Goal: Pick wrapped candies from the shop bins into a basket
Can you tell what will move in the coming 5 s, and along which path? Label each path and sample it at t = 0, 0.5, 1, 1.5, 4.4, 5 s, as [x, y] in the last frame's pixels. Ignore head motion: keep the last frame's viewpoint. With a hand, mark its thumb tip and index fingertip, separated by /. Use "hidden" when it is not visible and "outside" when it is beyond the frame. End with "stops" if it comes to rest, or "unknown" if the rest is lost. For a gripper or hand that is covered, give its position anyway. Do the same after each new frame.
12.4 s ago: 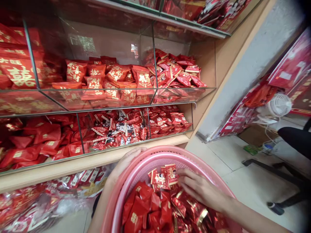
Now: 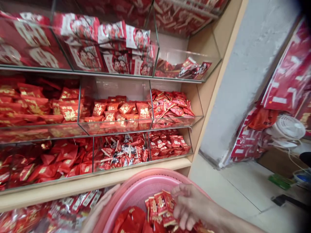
pink plastic basket: [158, 206] [159, 203] [161, 199] [161, 222] hidden hidden
small red wrapped candy: hidden [166, 103] [169, 103] [178, 186] hidden hidden
small red wrapped candy: hidden hidden hidden hidden [173, 102] [176, 89]
right hand: [174, 198]/[172, 194] [163, 103]/[168, 111] [176, 100]/[179, 102] [186, 193]/[193, 200] unknown

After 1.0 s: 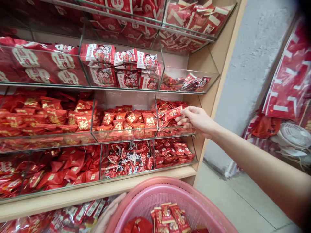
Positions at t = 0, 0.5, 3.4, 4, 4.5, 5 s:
pink plastic basket: [168, 210] outside hidden hidden outside outside
small red wrapped candy: [173, 114] [184, 196] hidden hidden hidden hidden
small red wrapped candy: hidden hidden [177, 113] [179, 102] [174, 186] [165, 210]
left hand: [120, 200]/[124, 195] [123, 203]/[123, 197] [177, 116]/[176, 115] [180, 97]/[179, 100] [172, 174]/[171, 178] [164, 196]/[163, 202]
right hand: [180, 112]/[183, 113] [193, 203]/[201, 211] unknown

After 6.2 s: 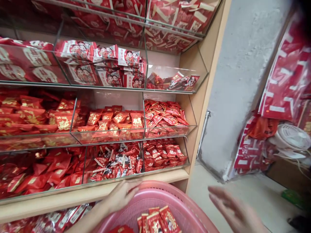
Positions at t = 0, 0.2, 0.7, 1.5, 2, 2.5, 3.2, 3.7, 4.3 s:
pink plastic basket: [155, 210] [155, 208] [155, 203] [160, 211] outside outside [156, 210] [155, 208] [157, 228]
small red wrapped candy: hidden hidden [171, 117] [185, 133] [167, 207] hidden hidden hidden hidden
left hand: [139, 190]/[146, 183] [138, 192]/[143, 183] [136, 194]/[140, 183] stops
right hand: [207, 187]/[206, 182] [188, 139]/[186, 138] [168, 124]/[170, 119] [187, 131]/[180, 130] [164, 205]/[167, 202] unknown

